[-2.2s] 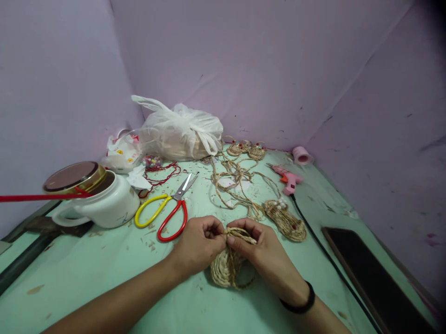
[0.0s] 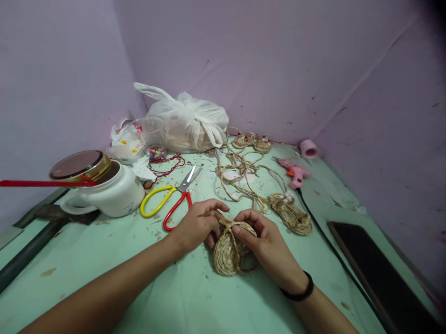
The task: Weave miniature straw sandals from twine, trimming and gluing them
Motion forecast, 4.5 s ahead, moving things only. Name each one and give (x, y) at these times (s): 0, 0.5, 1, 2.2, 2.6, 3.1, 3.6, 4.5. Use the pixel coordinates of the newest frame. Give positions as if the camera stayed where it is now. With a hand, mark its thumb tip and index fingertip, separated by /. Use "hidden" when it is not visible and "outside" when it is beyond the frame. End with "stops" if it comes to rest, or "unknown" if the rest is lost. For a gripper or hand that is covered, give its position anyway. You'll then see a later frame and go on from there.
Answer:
unfinished woven straw sandal: (228, 250) (228, 249) (231, 252) (231, 243) (229, 241) (236, 230) (232, 235) (238, 239)
left hand: (224, 226)/(230, 216) (223, 221)/(222, 217) (217, 219)/(221, 220) (216, 214)/(220, 200) (230, 226)/(223, 225) (225, 218)/(221, 214) (229, 232)/(234, 225) (220, 235)/(229, 243)
right hand: (231, 227)/(236, 223) (231, 228)/(237, 224) (234, 229)/(237, 223) (236, 224)/(240, 213) (233, 231)/(235, 214) (250, 221)/(247, 211) (249, 235)/(241, 224) (257, 236)/(251, 245)

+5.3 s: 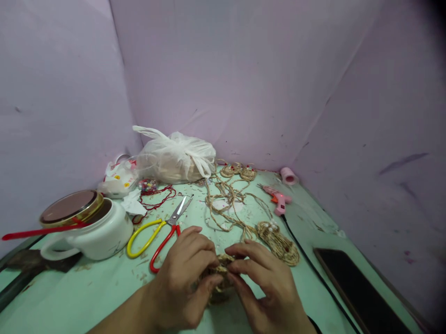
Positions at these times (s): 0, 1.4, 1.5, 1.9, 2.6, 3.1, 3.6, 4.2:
unfinished woven straw sandal: (222, 274) (223, 272) (224, 272) (223, 271) (212, 255) (214, 251) stops
pink hot glue gun: (279, 199) (279, 199) (279, 199) (279, 199) (279, 199) (279, 199) (305, 178) (283, 266)
left hand: (210, 271)/(218, 275) (205, 265)/(214, 274) (205, 264)/(215, 273) (205, 264)/(214, 270) (197, 251)/(210, 249) (196, 252)/(209, 246) (194, 251)/(209, 247) (200, 245)/(208, 248)
right hand: (237, 274)/(228, 271) (286, 227)/(285, 226) (287, 227)/(288, 218) (231, 274)/(230, 258) (290, 205)/(287, 205) (295, 200)/(295, 199) (293, 189)/(293, 189) (279, 293)/(266, 276)

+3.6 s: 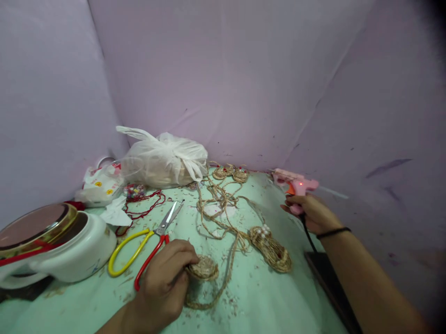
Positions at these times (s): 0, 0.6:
pink hot glue gun: (297, 185) (270, 274)
left hand: (182, 268)/(199, 263) (189, 261)/(198, 265)
right hand: (285, 194)/(285, 195) (272, 309)/(259, 288)

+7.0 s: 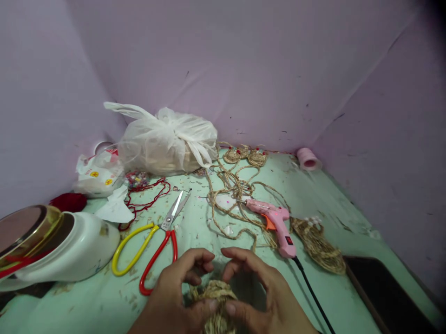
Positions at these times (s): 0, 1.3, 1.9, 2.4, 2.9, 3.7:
unfinished woven straw sandal: (217, 306) outside outside outside outside outside
white tissue paper: (115, 207) (115, 207) (115, 207) (115, 207) (141, 225) (196, 265)
left hand: (211, 297)/(210, 262) outside/(207, 294) (155, 306)/(171, 249) (128, 224)/(131, 203) (135, 206)/(134, 204) (186, 319)/(192, 324)
right hand: (224, 304)/(223, 255) outside/(216, 273) outside/(221, 281) unknown

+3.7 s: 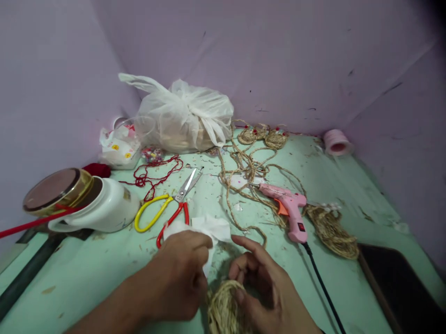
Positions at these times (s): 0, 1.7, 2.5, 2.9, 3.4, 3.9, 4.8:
unfinished woven straw sandal: (226, 309) (233, 300) (246, 312) (251, 292) (239, 302) (237, 322) (237, 294)
white tissue paper: (206, 232) (151, 203) (142, 221) stops
left hand: (196, 271)/(201, 275) (152, 246)/(174, 223) (233, 329)/(236, 263) (219, 289)/(247, 266) (228, 298)/(236, 296) (224, 316)/(236, 313) (211, 251)/(214, 233)
right hand: (234, 292)/(230, 242) (252, 279)/(254, 237) (256, 321)/(243, 251) (256, 302)/(261, 241) (256, 309)/(261, 265) (255, 327)/(263, 275) (248, 260)/(251, 226)

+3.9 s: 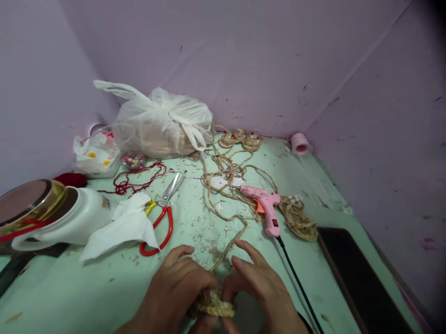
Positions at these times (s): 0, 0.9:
unfinished woven straw sandal: (213, 305) (217, 286)
left hand: (204, 305)/(214, 299) (193, 249)/(195, 232)
right hand: (230, 307)/(231, 258) (227, 253)/(230, 222)

